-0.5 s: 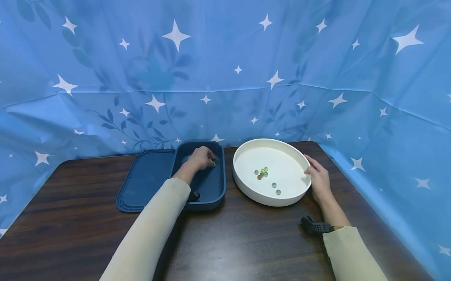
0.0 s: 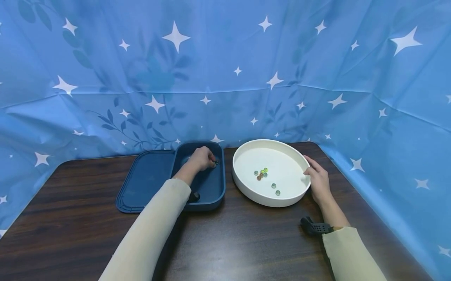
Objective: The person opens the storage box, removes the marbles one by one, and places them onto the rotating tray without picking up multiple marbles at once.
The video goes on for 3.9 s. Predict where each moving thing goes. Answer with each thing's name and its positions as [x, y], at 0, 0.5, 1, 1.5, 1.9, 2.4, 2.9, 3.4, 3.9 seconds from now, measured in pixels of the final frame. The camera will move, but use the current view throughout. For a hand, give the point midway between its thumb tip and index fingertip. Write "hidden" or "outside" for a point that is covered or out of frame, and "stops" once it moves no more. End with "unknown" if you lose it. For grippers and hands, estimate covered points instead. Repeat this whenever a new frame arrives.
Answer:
small glass marble: [215, 164] [214, 162] [210, 155] [233, 155] [249, 160] [254, 169] [255, 171] stops
left hand: [219, 164] [217, 164] [214, 155] [238, 156] [254, 161] [257, 170] [257, 172] [258, 173] [251, 155]

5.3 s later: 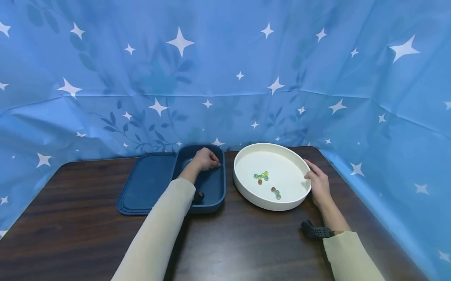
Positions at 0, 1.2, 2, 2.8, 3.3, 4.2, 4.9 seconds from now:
small glass marble: [218, 165] [249, 159] [264, 170] [262, 171] stops
left hand: [222, 164] [254, 159] [268, 170] [267, 172] [267, 173] [262, 162] unknown

